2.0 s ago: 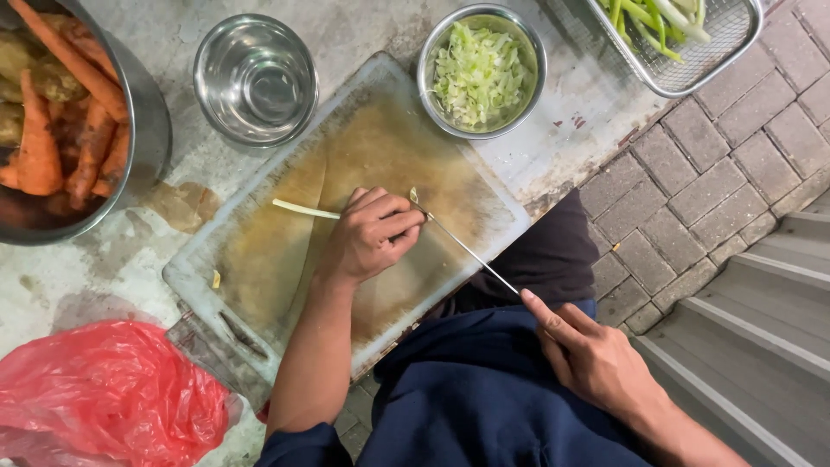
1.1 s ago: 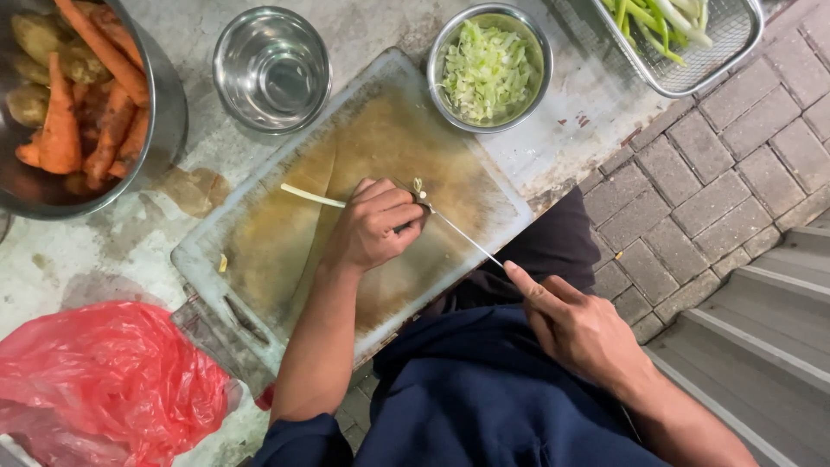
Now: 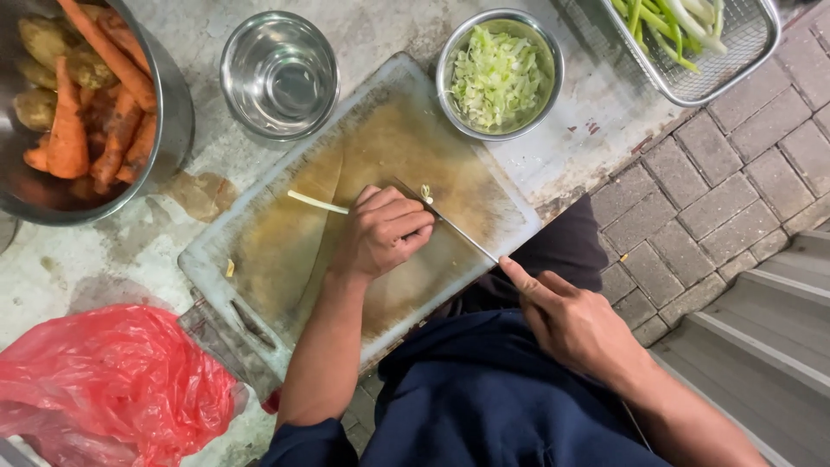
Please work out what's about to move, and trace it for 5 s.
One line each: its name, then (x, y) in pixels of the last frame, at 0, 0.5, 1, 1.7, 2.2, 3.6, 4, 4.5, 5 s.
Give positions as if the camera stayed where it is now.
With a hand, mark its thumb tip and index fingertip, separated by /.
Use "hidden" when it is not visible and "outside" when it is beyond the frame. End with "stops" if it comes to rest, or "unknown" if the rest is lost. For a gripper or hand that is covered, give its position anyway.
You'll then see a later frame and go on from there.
kitchen knife with black handle: (480, 248) (501, 265) (477, 246) (467, 246) (490, 268) (499, 273) (491, 268) (426, 218) (461, 245)
left hand: (426, 213)/(429, 227) (421, 211)/(410, 242) (429, 218)/(419, 233) (417, 225)/(413, 238) (419, 217)/(411, 241) (412, 220)/(419, 229) stops
right hand: (529, 307)/(503, 259) (549, 322)/(526, 277) (530, 305)/(504, 257) (520, 302)/(493, 256) (535, 326)/(515, 283) (549, 332)/(527, 288) (540, 328)/(518, 282) (482, 273)/(449, 227) (514, 301)/(486, 261)

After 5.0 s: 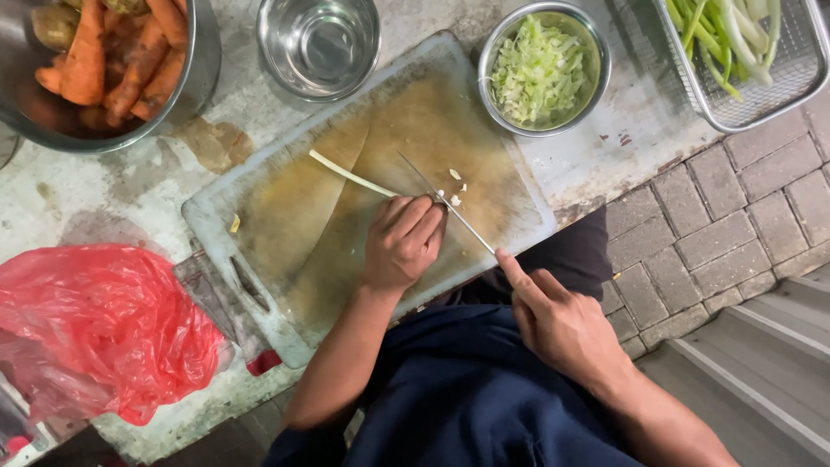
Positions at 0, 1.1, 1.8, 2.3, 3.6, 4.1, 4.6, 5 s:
kitchen knife with black handle: (479, 236) (491, 211) (502, 255) (464, 206) (445, 197) (486, 243) (490, 249) (434, 197)
left hand: (440, 206)/(439, 216) (436, 207)/(439, 215) (429, 202)/(437, 214) (436, 207)/(436, 218) (437, 208)/(436, 217) (427, 206)/(434, 214) (421, 204)/(431, 220) (436, 206)/(435, 215)
right hand: (523, 300)/(502, 256) (531, 278)/(512, 226) (545, 322)/(527, 270) (514, 265)/(486, 211) (495, 251)/(462, 199) (535, 303)/(509, 253) (533, 313)/(511, 257) (484, 251)/(455, 200)

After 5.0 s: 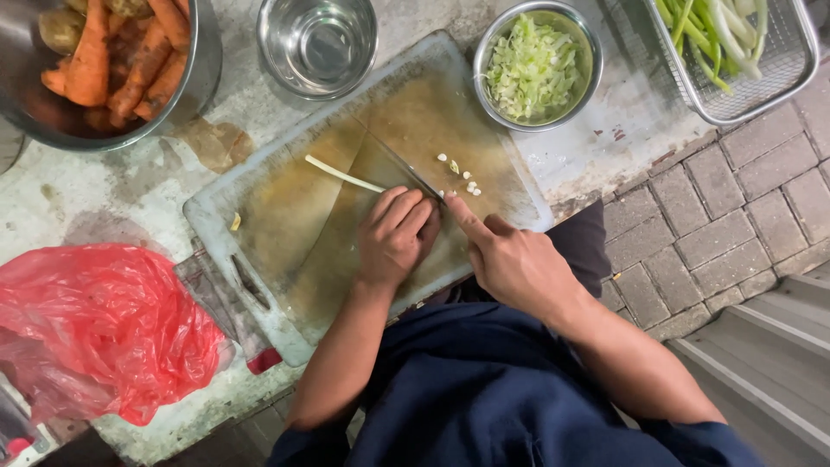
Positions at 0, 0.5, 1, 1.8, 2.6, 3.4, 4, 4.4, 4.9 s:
kitchen knife with black handle: (431, 191) (473, 227) (494, 247) (459, 214) (458, 217) (487, 234) (493, 242) (443, 204) (420, 182)
right hand: (481, 244)/(451, 194) (525, 285)/(496, 237) (541, 307)/(517, 253) (511, 267)/(479, 220) (509, 271)/(475, 225) (543, 283)/(506, 226) (544, 295)/(512, 234) (490, 259)/(460, 206) (474, 230)/(438, 183)

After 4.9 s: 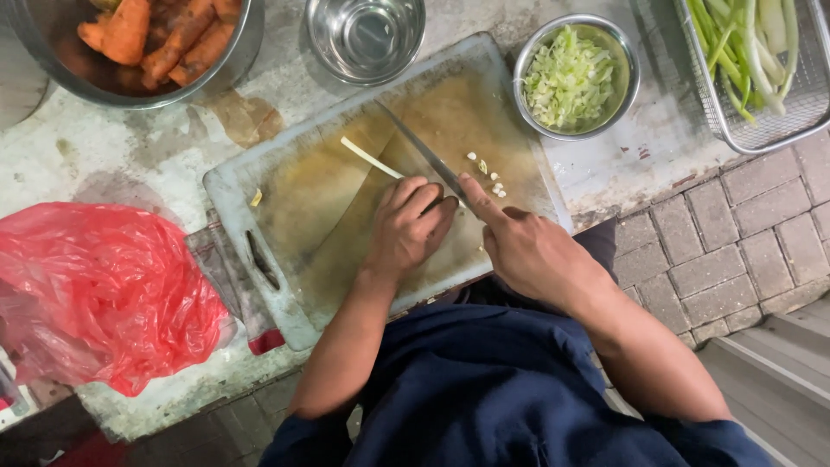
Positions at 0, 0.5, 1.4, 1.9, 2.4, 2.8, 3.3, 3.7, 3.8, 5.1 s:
kitchen knife with black handle: (449, 178) (497, 234) (460, 192) (476, 213) (432, 161) (471, 208) (474, 216) (432, 164) (430, 160) (440, 175)
pale green onion stalk: (396, 174) (389, 176) (396, 176) (397, 175) (397, 178) (396, 177) (396, 177) (398, 177) (398, 176) (403, 191)
left hand: (453, 201)/(448, 206) (443, 192)/(447, 206) (453, 202)/(458, 202) (447, 199)/(451, 204) (446, 198)/(444, 208) (446, 196)/(447, 206) (445, 195)/(448, 204) (448, 202)/(447, 209) (445, 202)/(444, 209) (458, 219)/(454, 223)
right hand: (497, 230)/(465, 181) (541, 298)/(516, 237) (508, 252)/(475, 195) (520, 271)/(494, 212) (475, 216)/(449, 161) (514, 264)/(487, 209) (511, 273)/(489, 216) (474, 220)/(448, 165) (473, 216)/(447, 163) (485, 229)/(459, 175)

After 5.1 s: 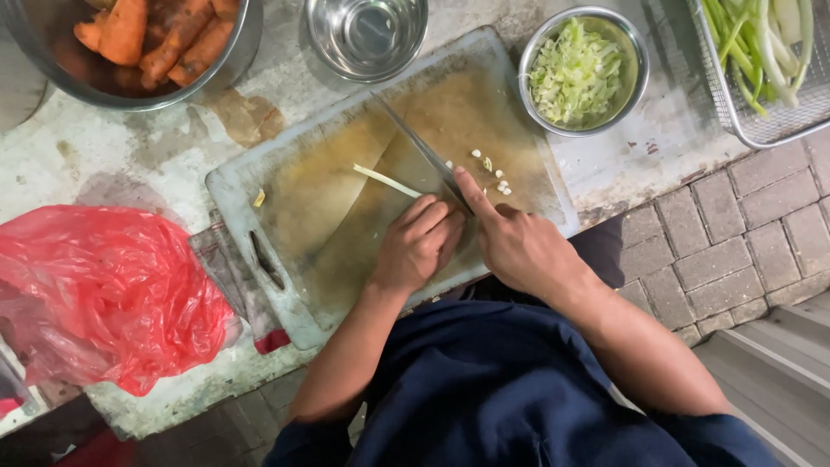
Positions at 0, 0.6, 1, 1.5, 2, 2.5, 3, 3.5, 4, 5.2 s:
kitchen knife with black handle: (446, 174) (470, 205) (482, 224) (458, 200) (442, 181) (477, 226) (442, 183) (446, 186) (466, 214) (483, 237)
left hand: (464, 219)/(461, 222) (460, 208)/(458, 211) (457, 209)/(458, 218) (459, 211)/(457, 217) (450, 212)/(451, 220) (454, 208)/(452, 219) (454, 211)/(454, 219) (450, 212)/(452, 217) (452, 203)/(450, 216) (445, 204)/(443, 222)
right hand: (492, 228)/(465, 173) (512, 260)/(488, 202) (525, 281)/(499, 224) (500, 258)/(472, 202) (485, 235)/(458, 183) (520, 283)/(494, 226) (487, 242)/(459, 189) (494, 245)/(464, 187) (506, 270)/(483, 216) (523, 303)/(499, 237)

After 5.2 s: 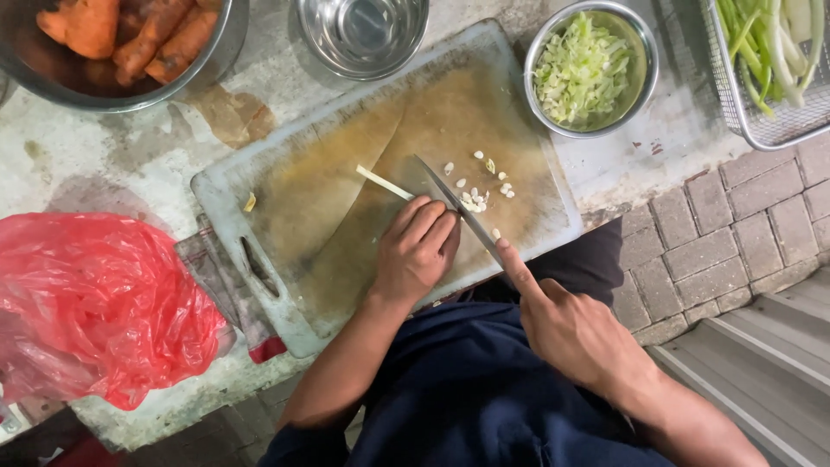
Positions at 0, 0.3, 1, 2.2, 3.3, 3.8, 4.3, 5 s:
kitchen knife with black handle: (488, 241) (468, 220) (456, 201) (486, 209) (509, 232) (552, 252) (622, 284) (538, 246)
pale green onion stalk: (407, 196) (407, 195) (408, 200) (384, 203) (377, 241) stops
left hand: (450, 210)/(448, 228) (455, 213)/(450, 227) (452, 218)/(456, 224) (401, 210)/(399, 214) (541, 273)/(550, 249) (527, 264)/(529, 229) (455, 184)/(464, 186) (533, 219)/(503, 168)
right hand: (529, 310)/(504, 241) (510, 276)/(484, 221) (502, 258)/(472, 197) (526, 271)/(528, 225) (556, 288)/(580, 274) (600, 311)/(625, 296) (667, 329)/(653, 287) (568, 294)/(559, 252)

